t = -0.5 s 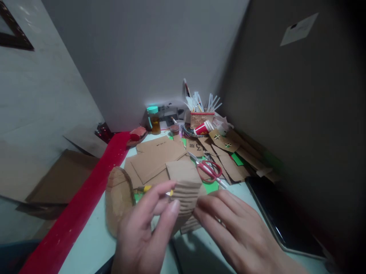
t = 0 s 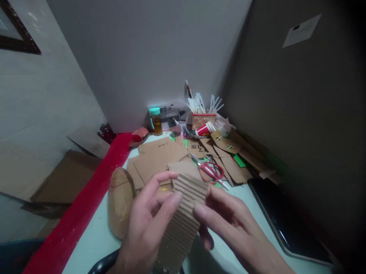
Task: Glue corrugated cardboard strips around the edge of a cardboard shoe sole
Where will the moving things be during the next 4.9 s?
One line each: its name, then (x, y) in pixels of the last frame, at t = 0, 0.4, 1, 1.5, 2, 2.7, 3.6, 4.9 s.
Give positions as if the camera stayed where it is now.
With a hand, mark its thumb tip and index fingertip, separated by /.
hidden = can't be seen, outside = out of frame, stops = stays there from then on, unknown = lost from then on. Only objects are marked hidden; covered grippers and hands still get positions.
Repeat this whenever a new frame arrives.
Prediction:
corrugated cardboard strip: (182, 222) (180, 213) (178, 204) (181, 206) (179, 207) (177, 205) (186, 191) (181, 180)
left hand: (185, 189)/(177, 177) (181, 193)/(175, 176) (180, 188)/(179, 177) (184, 191)/(186, 181) (182, 190)/(184, 181) (177, 186)/(173, 180) (175, 188)/(181, 194) (171, 196)/(175, 198)
right hand: (194, 204)/(199, 217) (195, 184)/(196, 205) (190, 182)/(193, 204) (194, 180)/(199, 202) (187, 194)/(190, 205) (181, 196)/(190, 203) (200, 172)/(205, 185) (188, 193)/(182, 188)

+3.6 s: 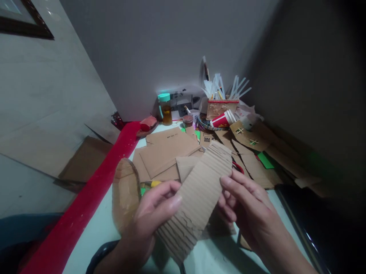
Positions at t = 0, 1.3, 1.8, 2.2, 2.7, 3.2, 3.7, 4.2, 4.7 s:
corrugated cardboard strip: (197, 198) (191, 182) (192, 187) (198, 187) (197, 184) (195, 182) (196, 178) (193, 181) (198, 176)
left hand: (183, 193)/(189, 200) (178, 200)/(182, 201) (182, 205)/(187, 215) (183, 206)/(186, 208) (181, 195)/(183, 193) (182, 202)/(188, 215) (182, 201)/(185, 212) (182, 197)/(180, 207) (185, 201)/(181, 207)
right hand: (217, 176)/(222, 193) (199, 201)/(192, 194) (193, 207)/(192, 206) (209, 204)/(208, 217) (214, 225)/(241, 246) (201, 207)/(195, 207) (223, 187)/(222, 192) (208, 210)/(204, 211) (228, 192)/(228, 198)

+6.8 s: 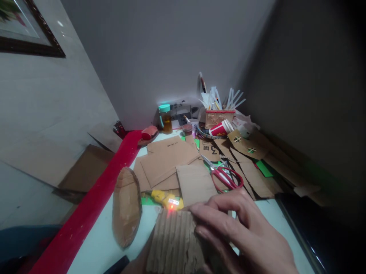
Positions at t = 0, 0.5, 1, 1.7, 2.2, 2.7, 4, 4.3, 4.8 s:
corrugated cardboard strip: (176, 245) (184, 245) (198, 234) (128, 219) (130, 203) (129, 205) (121, 196) (134, 188) (146, 190)
right hand: (202, 219)/(190, 208) (208, 226)/(201, 224) (217, 199)/(214, 197) (135, 243)/(136, 212) (128, 224)/(127, 209) (133, 222)/(127, 209) (133, 204)/(144, 207) (162, 212)/(160, 215) (221, 170)/(217, 175)

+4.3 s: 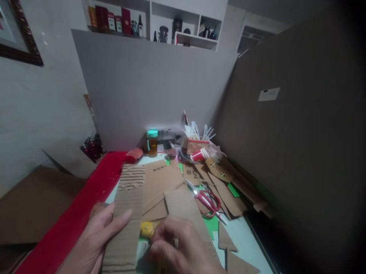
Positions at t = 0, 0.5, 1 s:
corrugated cardboard strip: (127, 219) (146, 219) (149, 203)
red-handled scissors: (206, 199) (202, 195) (200, 194)
left hand: (137, 214)/(136, 194) (157, 202)/(162, 189) (160, 192)/(167, 183)
right hand: (156, 245)/(155, 248) (204, 194)/(201, 199) (203, 191)/(203, 192)

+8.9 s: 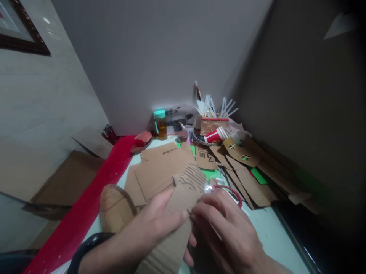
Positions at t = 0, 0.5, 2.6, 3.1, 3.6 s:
corrugated cardboard strip: (176, 225) (183, 218) (193, 221) (173, 225) (159, 217)
red-handled scissors: (225, 193) (225, 193) (225, 193) (225, 193) (214, 194)
left hand: (193, 208)/(198, 200) (196, 220)/(204, 207) (198, 221)/(206, 209) (184, 198)/(198, 209) (173, 190)/(182, 185)
right hand: (203, 218)/(193, 217) (204, 211)/(201, 213) (237, 185)/(232, 190) unknown

